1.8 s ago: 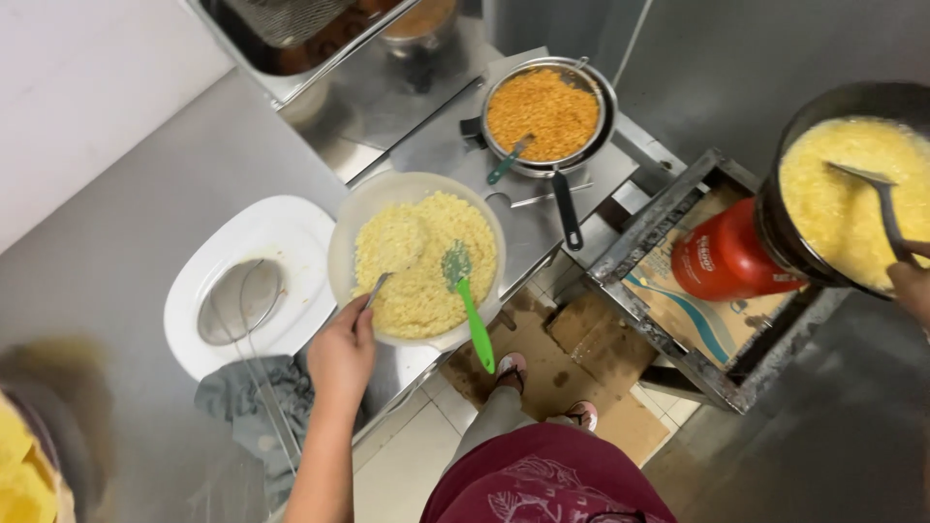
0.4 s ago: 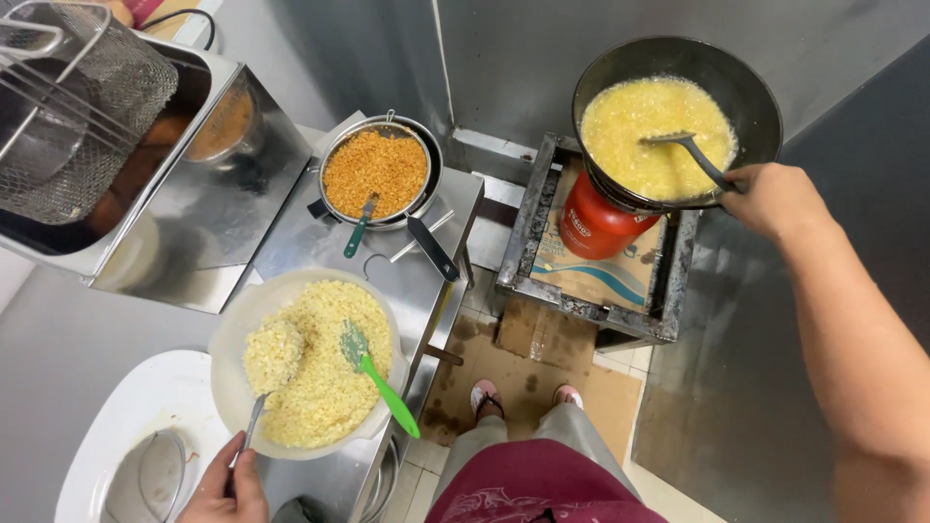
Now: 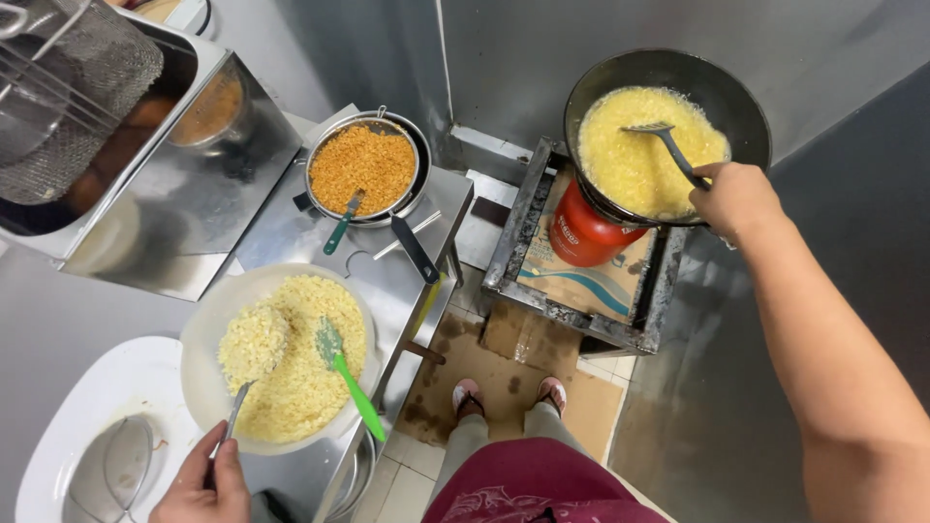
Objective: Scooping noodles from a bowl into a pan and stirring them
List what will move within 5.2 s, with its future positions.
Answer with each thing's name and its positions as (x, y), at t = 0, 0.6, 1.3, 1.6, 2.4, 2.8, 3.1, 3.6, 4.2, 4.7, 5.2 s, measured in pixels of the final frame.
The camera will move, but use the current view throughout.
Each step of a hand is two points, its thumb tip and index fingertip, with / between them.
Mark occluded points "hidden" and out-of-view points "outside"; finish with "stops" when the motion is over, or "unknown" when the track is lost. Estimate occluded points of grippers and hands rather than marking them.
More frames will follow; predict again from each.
metal serving spoon: (246, 385) (408, 264) (617, 145) (636, 133) (620, 115) (491, 182) (363, 235) (255, 307) (247, 355) (251, 363) (262, 339)
dark grey slotted spatula: (676, 150) (704, 196) (740, 207) (739, 207) (680, 153) (685, 193) (709, 214) (722, 226) (680, 160) (671, 155) (699, 207)
left hand: (227, 444)/(220, 425) (379, 314)/(379, 296) (592, 163)/(595, 160) (615, 144)/(615, 148) (580, 167)/(589, 149) (465, 248)/(466, 230) (339, 307)/(336, 285) (242, 376)/(230, 361) (245, 422)/(232, 406) (251, 429)/(237, 413) (257, 401)/(243, 386)
right hand: (703, 196)/(694, 176) (747, 240)/(735, 217) (789, 258)/(770, 232) (785, 255)/(774, 236) (704, 200)/(696, 183) (716, 232)/(710, 215) (749, 253)/(739, 231) (775, 268)/(759, 248) (706, 206)/(699, 186) (691, 197)/(686, 179) (737, 250)/(724, 227)

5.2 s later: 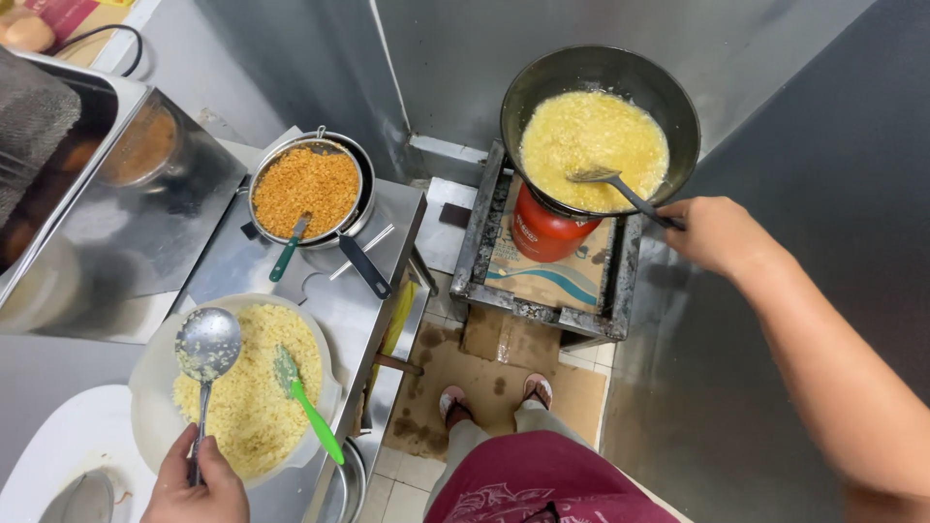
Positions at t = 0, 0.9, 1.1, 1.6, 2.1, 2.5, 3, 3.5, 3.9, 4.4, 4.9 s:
metal serving spoon: (206, 376) (225, 437) (226, 440) (227, 438) (228, 429) stops
dark grey slotted spatula: (632, 196) (627, 159) (628, 145) (610, 164) (656, 195) (647, 207) (619, 146) (654, 163) (655, 199) (651, 206) (628, 144)
left hand: (206, 441)/(191, 427) (217, 482)/(208, 473) (220, 486)/(211, 479) (221, 484)/(214, 478) (217, 469)/(214, 469) (218, 467)/(212, 464) (223, 470)/(218, 467) (225, 471)/(218, 467) (222, 466)/(216, 466) (224, 469)/(214, 463) (224, 473)/(216, 471)
right hand: (671, 234)/(659, 213) (654, 199)/(648, 187) (656, 183)/(646, 164) (637, 200)/(630, 183) (709, 228)/(695, 210) (692, 245)/(678, 223) (649, 187)/(639, 171) (682, 197)/(672, 191) (699, 232)/(685, 218) (695, 238)/(684, 222) (658, 182)/(649, 165)

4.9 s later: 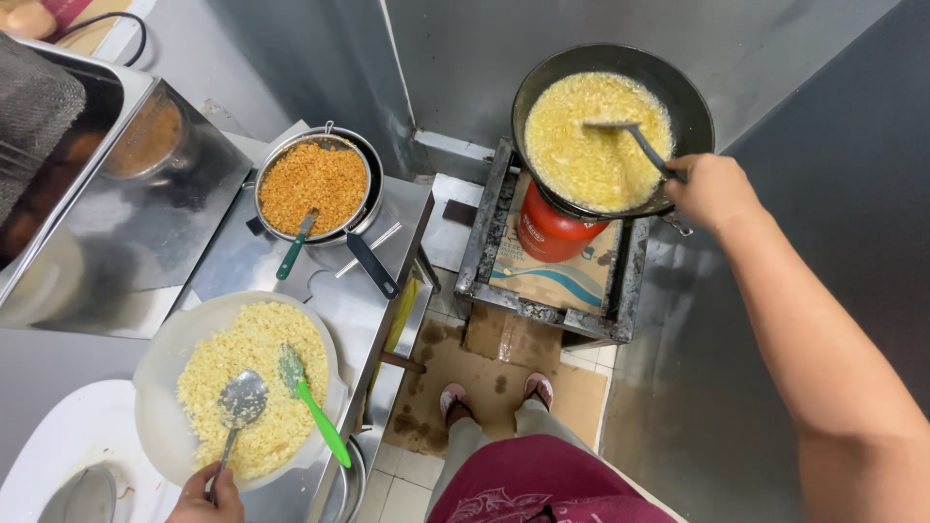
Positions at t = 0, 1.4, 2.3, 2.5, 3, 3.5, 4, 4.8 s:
dark grey slotted spatula: (645, 145) (696, 203) (642, 130) (642, 126) (627, 181) (695, 203) (641, 171) (622, 137)
right hand: (676, 185)/(666, 168) (760, 242)/(741, 227) (672, 172)/(662, 155) (663, 163)/(655, 149) (666, 213)/(653, 200) (758, 234)/(741, 221) (674, 208)/(667, 190) (650, 167)/(641, 157)

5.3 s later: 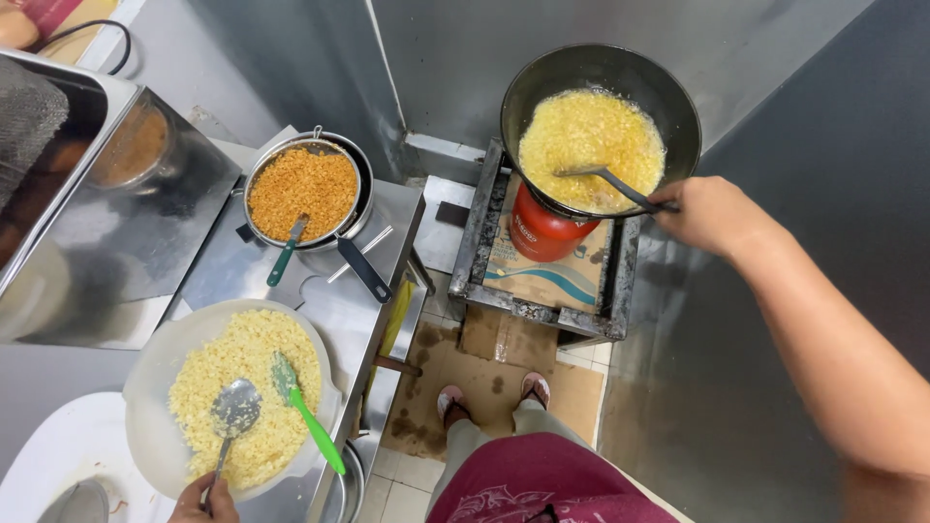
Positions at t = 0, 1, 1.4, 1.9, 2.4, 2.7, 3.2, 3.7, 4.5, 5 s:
dark grey slotted spatula: (620, 185) (629, 165) (610, 142) (620, 177) (653, 198) (662, 218) (633, 169) (607, 141) (643, 194) (635, 208)
right hand: (664, 217)/(648, 203) (653, 200)/(649, 190) (640, 183)/(629, 167) (658, 211)/(645, 198) (711, 231)/(694, 217) (721, 244)/(705, 233) (670, 206)/(660, 191) (633, 182)/(627, 166) (695, 227)/(681, 213) (682, 241)/(668, 225)

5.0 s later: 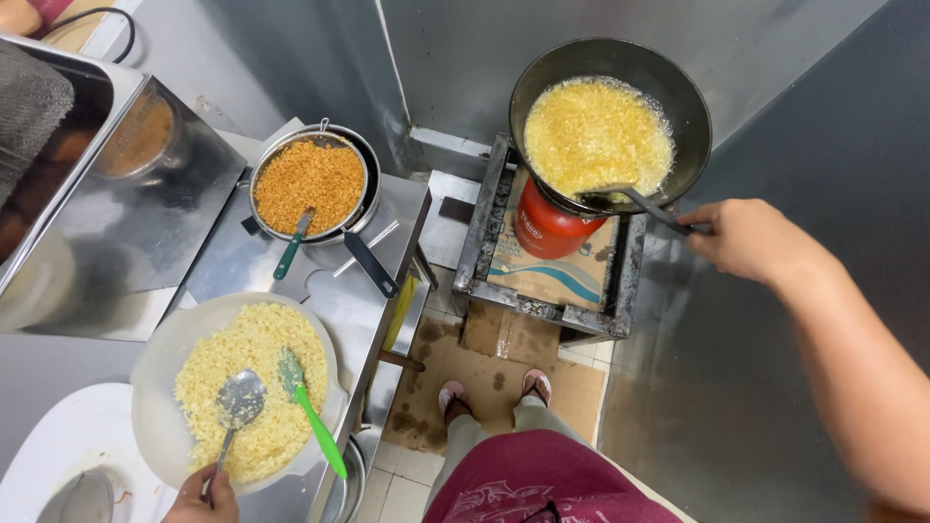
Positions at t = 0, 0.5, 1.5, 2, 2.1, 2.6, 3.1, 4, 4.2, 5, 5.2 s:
dark grey slotted spatula: (648, 205) (616, 154) (646, 191) (689, 208) (678, 201) (640, 150) (612, 145) (693, 197) (674, 202) (618, 134) (607, 143)
right hand: (696, 239)/(681, 223) (647, 191)/(638, 179) (690, 227)/(677, 214) (747, 240)/(730, 226) (727, 236)/(714, 219) (670, 187)/(662, 172) (642, 184)/(633, 170) (761, 230)/(742, 217) (730, 232)/(712, 222) (642, 176)/(633, 158) (634, 184)/(626, 168)

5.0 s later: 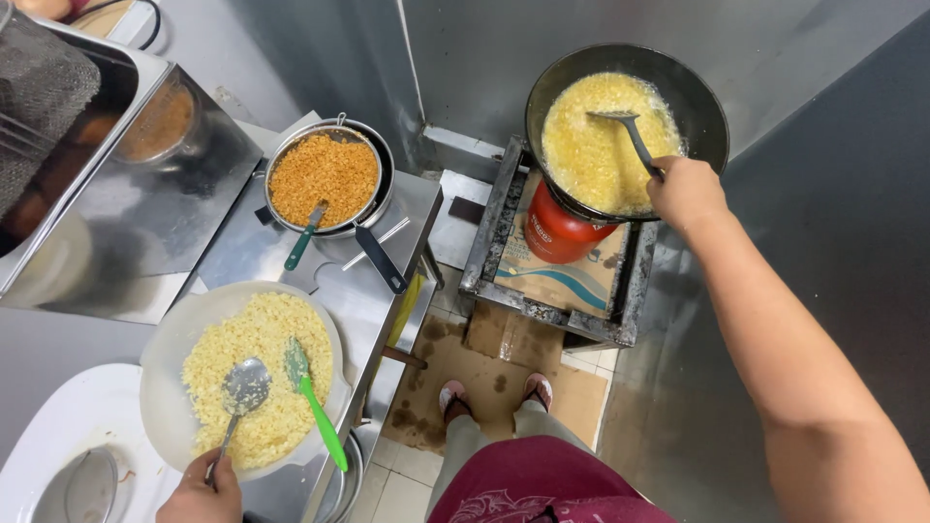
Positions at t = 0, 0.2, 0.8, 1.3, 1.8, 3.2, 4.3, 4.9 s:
dark grey slotted spatula: (636, 139) (625, 149) (655, 198) (680, 217) (652, 161) (702, 209) (637, 144) (653, 193)
right hand: (659, 183)/(651, 165) (650, 191)/(643, 175) (699, 229)/(686, 213) (734, 252)/(718, 237) (675, 201)/(672, 195) (762, 244)/(742, 232) (667, 189)/(654, 177) (694, 234)/(680, 218)

